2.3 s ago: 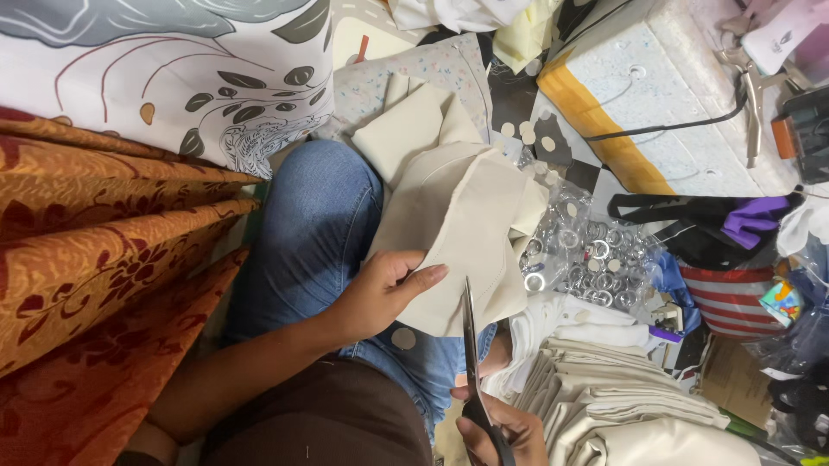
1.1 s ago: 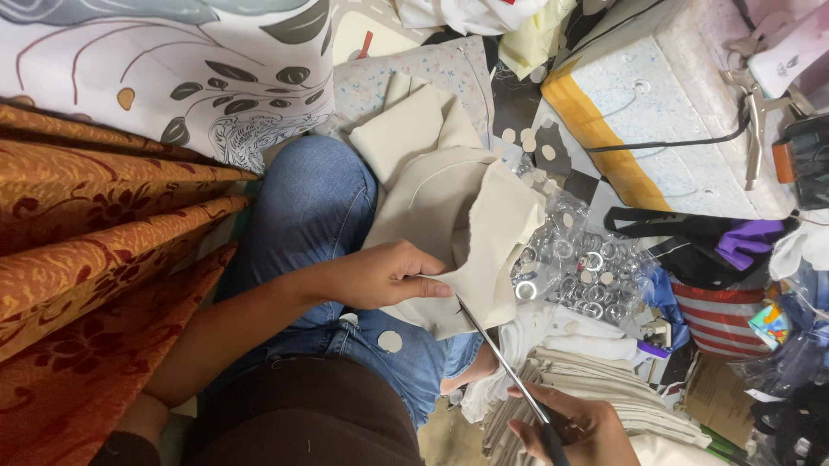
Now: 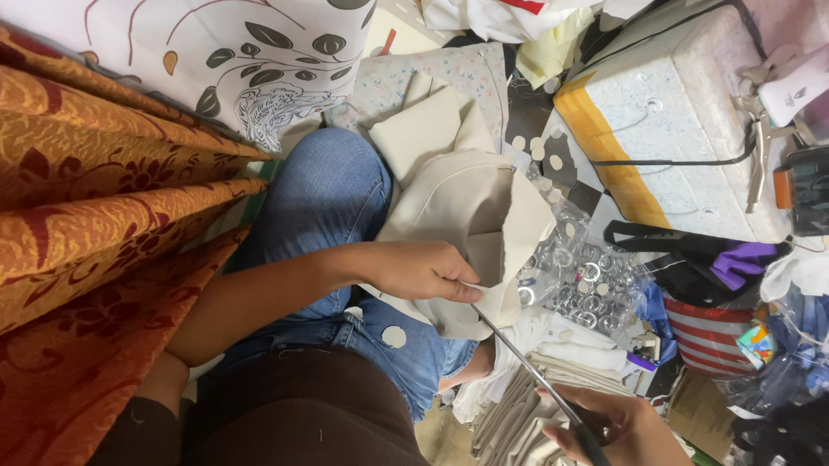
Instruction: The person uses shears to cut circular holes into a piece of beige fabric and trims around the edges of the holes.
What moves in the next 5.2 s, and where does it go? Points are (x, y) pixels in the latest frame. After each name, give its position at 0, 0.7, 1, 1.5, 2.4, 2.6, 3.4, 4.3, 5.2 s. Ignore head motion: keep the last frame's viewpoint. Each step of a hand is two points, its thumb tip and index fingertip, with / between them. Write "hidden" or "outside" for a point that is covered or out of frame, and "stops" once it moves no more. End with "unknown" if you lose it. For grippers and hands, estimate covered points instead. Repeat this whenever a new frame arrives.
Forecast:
black-handled metal shears: (552, 392) (571, 399) (570, 395) (557, 372) (551, 378) (548, 381) (548, 374) (528, 362) (526, 360)
beige fabric piece: (460, 217) (466, 216) (466, 220) (464, 216) (469, 220) (476, 223) (498, 239) (513, 238) (492, 236)
left hand: (481, 298)/(436, 282) (486, 304)/(443, 283) (485, 315)/(446, 298) (506, 291)/(466, 268) (511, 270)/(468, 266) (521, 271)/(470, 272) (531, 257)/(515, 287) (529, 269)/(532, 291) (473, 239)/(471, 249)
right hand: (549, 431)/(539, 394) (560, 442)/(559, 402) (566, 433)/(557, 406) (614, 434)/(586, 368) (564, 405)/(575, 381) (552, 404)/(567, 387) (531, 396)/(562, 382) (501, 383)/(540, 370) (501, 372)/(494, 349)

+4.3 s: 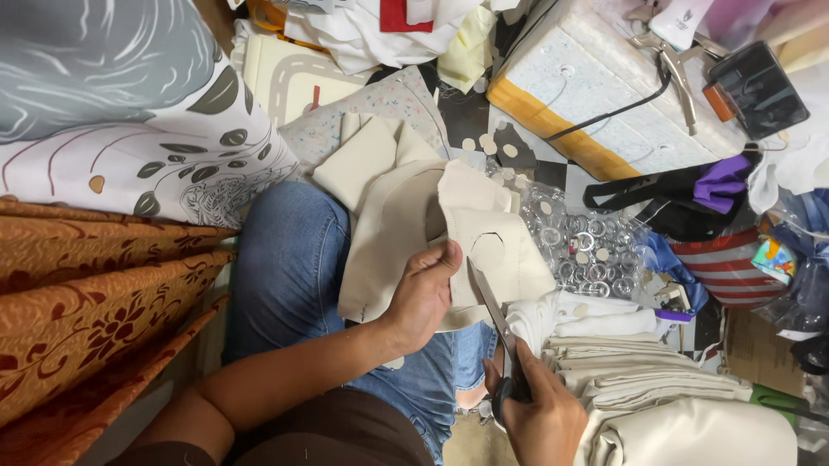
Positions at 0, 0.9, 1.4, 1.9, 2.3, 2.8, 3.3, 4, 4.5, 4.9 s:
black-handled metal shears: (506, 338) (504, 337) (448, 339) (487, 354) (473, 344) (472, 341) (475, 340) (492, 321) (524, 315) (549, 314)
beige fabric piece: (434, 223) (437, 231) (426, 233) (452, 214) (435, 221) (441, 220) (438, 221) (416, 214) (404, 212) (397, 217)
left hand: (459, 246)/(466, 265) (417, 238)/(426, 249) (476, 234)/(454, 223) (503, 188)/(507, 159) (477, 222)/(482, 201) (469, 222)/(468, 215) (466, 200)/(478, 193) (464, 195)/(417, 216) (463, 208)/(420, 229) (465, 226)/(410, 222)
right hand: (487, 365)/(519, 342) (481, 354)/(474, 336) (425, 357)/(429, 337) (473, 406)/(450, 364) (467, 373)/(442, 361) (459, 363)/(446, 364) (459, 367)/(442, 353) (477, 352)/(468, 333) (512, 359)/(508, 330) (543, 360)/(537, 325)

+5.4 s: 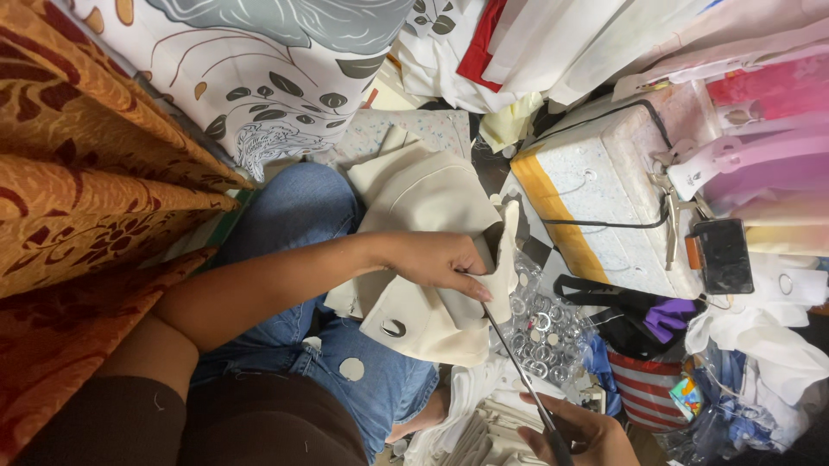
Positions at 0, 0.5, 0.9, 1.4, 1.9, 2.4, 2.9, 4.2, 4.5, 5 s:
black-handled metal shears: (536, 399) (540, 395) (542, 388) (549, 390) (551, 382) (547, 379) (542, 375) (505, 374) (496, 366) (519, 377)
beige fabric piece: (434, 239) (427, 237) (424, 236) (429, 239) (436, 236) (439, 241) (450, 241) (457, 244) (462, 248) (462, 249)
left hand: (488, 301)/(445, 274) (493, 296)/(452, 268) (491, 307)/(454, 277) (489, 326)/(459, 295) (509, 299)/(476, 267) (517, 288)/(475, 260) (526, 263)/(477, 254) (510, 264)/(520, 269) (510, 272)/(516, 279) (512, 277)/(526, 289)
right hand: (520, 433)/(519, 400) (531, 437)/(529, 395) (535, 436)/(534, 399) (548, 434)/(557, 390) (545, 429)/(567, 382) (550, 407)/(566, 382) (534, 400)/(557, 381) (475, 390)/(510, 378) (469, 382)/(498, 375) (494, 370)/(511, 354)

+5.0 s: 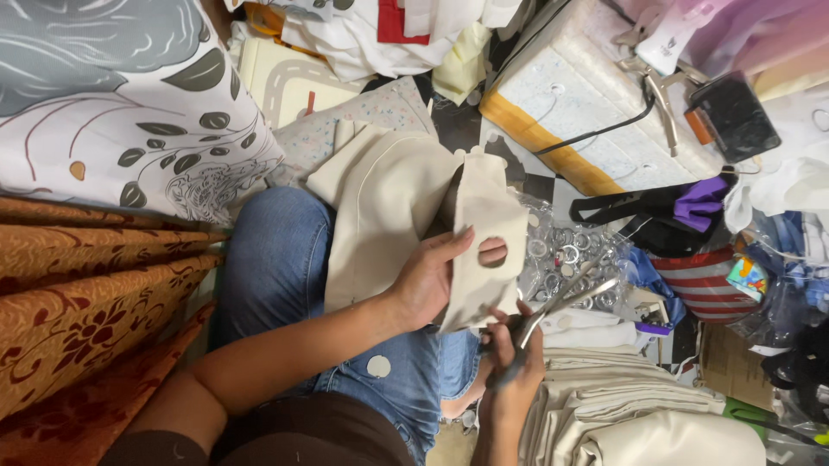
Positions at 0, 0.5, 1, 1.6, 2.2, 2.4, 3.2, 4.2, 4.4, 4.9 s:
black-handled metal shears: (528, 324) (437, 322) (471, 308) (448, 360) (432, 347) (433, 345) (435, 347) (442, 347) (447, 347) (454, 342)
beige fabric piece: (417, 220) (425, 236) (443, 203) (421, 241) (413, 236) (414, 236) (419, 237) (419, 232) (416, 229) (414, 228)
left hand: (473, 230)/(498, 236) (475, 208)/(468, 203) (468, 98)/(478, 72) (446, 244)/(448, 225) (428, 241)/(427, 223) (427, 239)/(434, 206) (449, 234)/(461, 222) (439, 224)/(447, 239) (438, 223)/(448, 239) (440, 225)/(454, 238)
right hand: (499, 326)/(516, 303) (406, 325)/(435, 293) (414, 321)/(447, 299) (459, 391)/(412, 371) (433, 371)/(402, 372) (427, 372)/(409, 381) (430, 381)/(403, 355) (427, 369)/(412, 354) (432, 370)/(419, 349) (437, 371)/(424, 351)

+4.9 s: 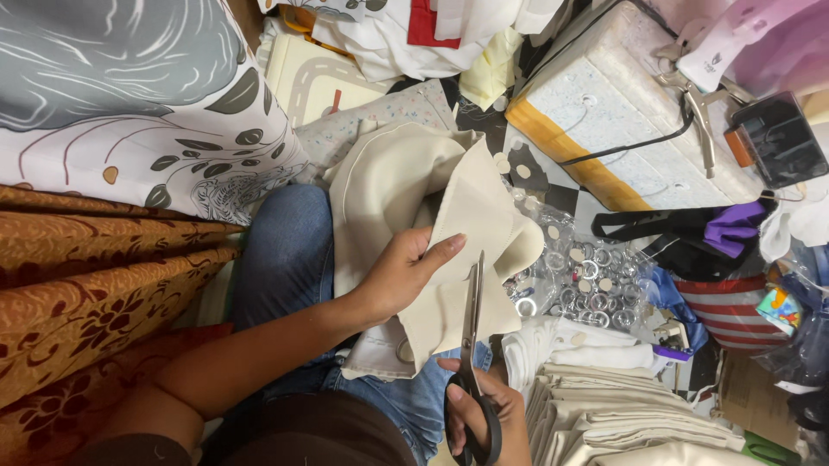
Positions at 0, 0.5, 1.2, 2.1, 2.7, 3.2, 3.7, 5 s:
black-handled metal shears: (466, 359) (476, 355) (502, 354) (531, 356) (543, 356) (550, 356) (555, 332) (546, 329)
left hand: (462, 239)/(475, 252) (456, 237)/(463, 257) (457, 245)/(455, 262) (450, 266)/(454, 276) (456, 270)/(419, 267) (463, 278)/(423, 270) (485, 265)/(439, 253) (490, 233)/(462, 254)
right hand: (447, 388)/(435, 365) (458, 387)/(451, 365) (485, 386)/(481, 360) (516, 393)/(510, 357) (530, 394)/(521, 362) (540, 387)/(536, 373) (566, 388)/(567, 331) (558, 363)/(562, 332)

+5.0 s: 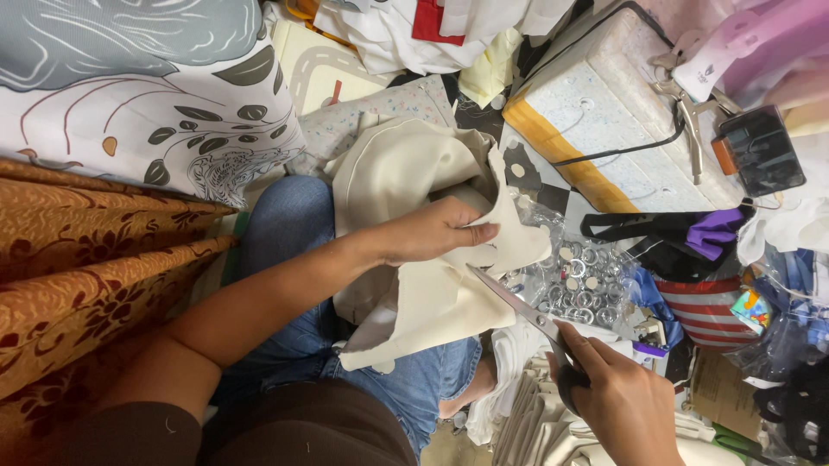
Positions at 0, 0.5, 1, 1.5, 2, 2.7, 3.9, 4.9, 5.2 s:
black-handled metal shears: (545, 324) (536, 330) (513, 333) (500, 329) (486, 334) (482, 335) (505, 295) (434, 351) (472, 391)
beige fabric piece: (434, 230) (438, 237) (436, 235) (436, 235) (437, 234) (440, 234) (455, 238) (467, 254) (454, 246)
left hand: (499, 230)/(469, 249) (491, 203)/(498, 238) (487, 211)/(492, 245) (492, 222)/(513, 233) (496, 227)/(480, 257) (500, 237)/(491, 267) (490, 227)/(488, 231) (492, 262)/(490, 242) (496, 289)/(456, 282)
right hand: (556, 356)/(561, 327) (528, 357)/(546, 324) (488, 363)/(519, 331) (471, 362)/(497, 340) (449, 361)/(482, 333) (447, 355)/(479, 334) (467, 295)/(493, 280) (408, 339)/(443, 315) (465, 448)/(434, 396)

